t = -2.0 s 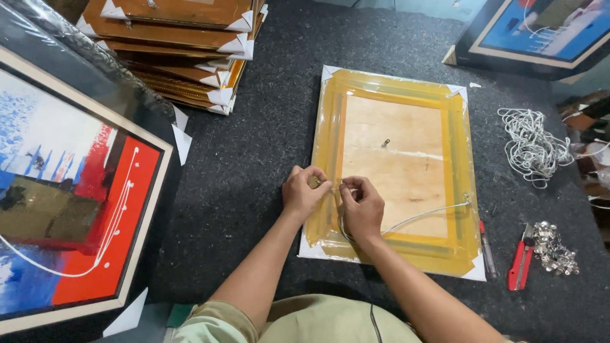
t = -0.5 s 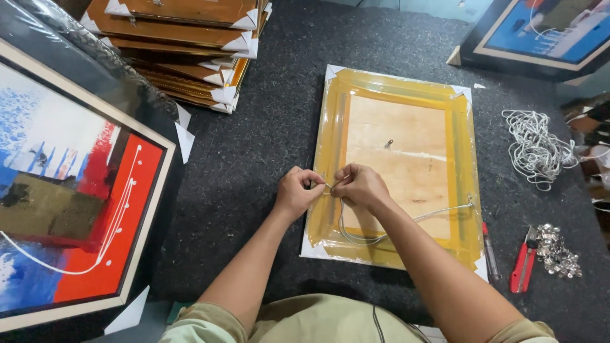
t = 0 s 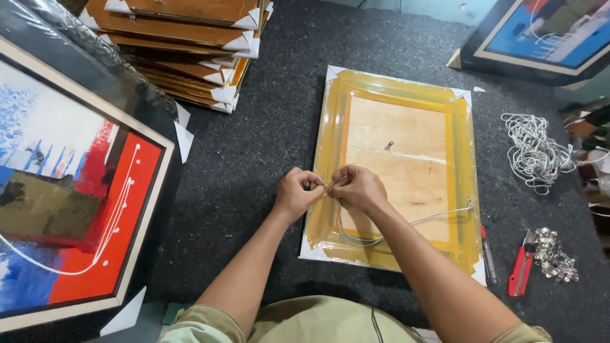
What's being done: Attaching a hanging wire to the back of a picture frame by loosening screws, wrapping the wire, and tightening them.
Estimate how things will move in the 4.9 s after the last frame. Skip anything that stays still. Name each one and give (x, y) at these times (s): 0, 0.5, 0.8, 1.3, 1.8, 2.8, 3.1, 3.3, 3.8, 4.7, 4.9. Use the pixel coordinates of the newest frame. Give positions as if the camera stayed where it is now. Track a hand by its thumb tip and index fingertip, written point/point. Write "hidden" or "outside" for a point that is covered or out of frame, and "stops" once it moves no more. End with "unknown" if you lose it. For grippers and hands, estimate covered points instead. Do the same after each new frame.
white hanging cord: (382, 237) (401, 227) (397, 229) (397, 228) (398, 227) (397, 201) (396, 201) (397, 201) stops
left hand: (323, 189)/(321, 184) (321, 185)/(325, 179) (323, 187)/(327, 182) (316, 187)/(321, 175) (314, 176)/(314, 174) (324, 180)/(324, 178) (335, 182)/(336, 178) (336, 187)/(334, 177) (337, 189)/(336, 188) stops
right hand: (328, 197)/(333, 182) (328, 193)/(331, 180) (330, 194)/(333, 181) (330, 192)/(332, 181) (334, 189)/(333, 180) (331, 197)/(331, 180) (325, 206)/(328, 205) (331, 217)/(331, 211) (356, 194)/(352, 193) (347, 186)/(343, 181) (347, 187)/(343, 171)

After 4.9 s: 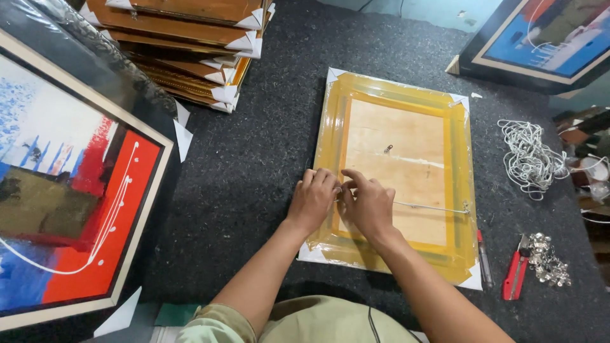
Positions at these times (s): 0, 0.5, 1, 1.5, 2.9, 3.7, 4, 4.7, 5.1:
left hand: (337, 192)/(334, 188) (340, 196)/(336, 189) (343, 199)/(339, 193) (336, 186)/(330, 185) (320, 160)/(318, 165) (343, 175)/(333, 178) (342, 207)/(336, 205) (341, 196)/(347, 192) (346, 194)/(343, 190)
right hand: (346, 190)/(343, 174) (347, 193)/(346, 172) (350, 194)/(345, 173) (347, 195)/(344, 188) (334, 198)/(346, 212) (346, 195)/(352, 199) (352, 194)/(354, 192) (342, 206)/(342, 203) (344, 201)/(345, 198)

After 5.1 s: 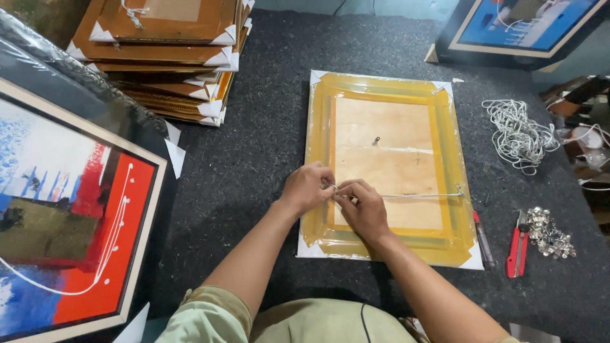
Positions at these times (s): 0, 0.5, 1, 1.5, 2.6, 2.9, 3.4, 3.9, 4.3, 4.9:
left hand: (335, 190)/(332, 187) (329, 190)/(331, 189) (331, 194)/(331, 193) (327, 195)/(323, 193) (328, 195)/(326, 197) (327, 194)/(325, 196) (317, 192)/(315, 189) (327, 199)/(328, 196) (324, 196)/(325, 188) (318, 187)/(317, 187)
right hand: (333, 197)/(334, 194) (337, 184)/(334, 187) (332, 187)/(342, 175) (327, 200)/(332, 183) (334, 193)/(340, 185) (330, 192)/(337, 186) (328, 192)/(331, 186) (331, 195)/(326, 190) stops

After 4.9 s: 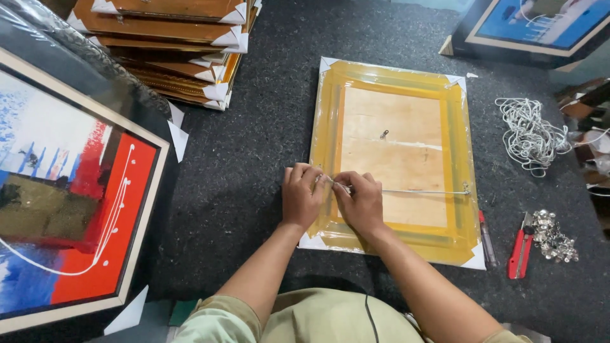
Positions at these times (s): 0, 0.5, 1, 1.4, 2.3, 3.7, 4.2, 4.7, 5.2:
white hanging cord: (396, 191) (394, 191) (394, 191) (395, 190) (396, 191) (394, 191) (394, 190) (394, 191) (370, 198)
left hand: (325, 178)/(324, 178) (330, 182)/(324, 184) (332, 190)/(330, 189) (334, 186)/(333, 188) (333, 183)/(334, 183) (319, 165)/(320, 163) (322, 161)/(320, 162) (325, 159)/(323, 157) (312, 195)/(309, 171)
right hand: (333, 186)/(335, 181) (334, 184)/(336, 178) (341, 181)/(340, 178) (332, 184)/(334, 182) (334, 190)/(335, 189) (336, 182)/(335, 181) (335, 185)/(337, 187) (334, 187)/(338, 190) (358, 203)/(362, 194)

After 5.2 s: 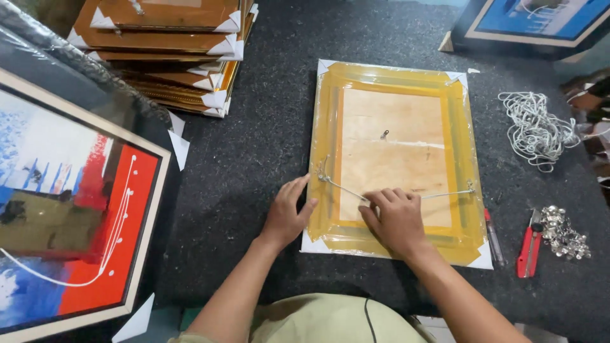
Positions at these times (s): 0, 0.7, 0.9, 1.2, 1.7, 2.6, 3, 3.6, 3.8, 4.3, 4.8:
white hanging cord: (373, 201) (391, 217) (391, 216) (389, 213) (392, 217) (399, 215) stops
left hand: (314, 200)/(309, 176) (317, 206)/(312, 179) (316, 206)/(311, 178) (316, 206)/(311, 177) (316, 210)/(321, 178) (329, 202)/(310, 183) (326, 204)/(304, 184) (315, 223)/(303, 216) (313, 223)/(302, 216) (319, 231)/(303, 216) (307, 236)/(300, 221)
right hand: (360, 206)/(364, 197) (392, 220)/(396, 219) (392, 221)/(394, 217) (394, 221)/(394, 213) (395, 222)/(399, 221) (492, 214)/(479, 193) (500, 220)/(500, 199) (493, 240)/(499, 227) (483, 242)/(492, 227) (456, 225)/(464, 207) (386, 142)/(382, 135)

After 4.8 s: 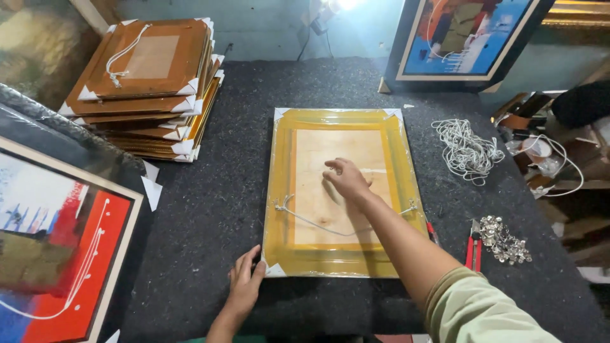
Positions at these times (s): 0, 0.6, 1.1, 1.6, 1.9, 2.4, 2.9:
small metal ring hanger: (330, 170) (464, 206) (526, 242) hidden hidden hidden hidden
left hand: (261, 261)/(258, 248) (256, 248)/(253, 245) (282, 220)/(266, 236) (294, 234)/(271, 226) (292, 239)/(265, 223) (294, 238)/(267, 226) (283, 224)/(271, 226)
right hand: (324, 171)/(324, 165) (474, 208)/(468, 203) (542, 244)/(536, 235) (422, 222)/(420, 214) (413, 232)/(417, 212) (432, 229)/(449, 219) (402, 232)/(415, 215)

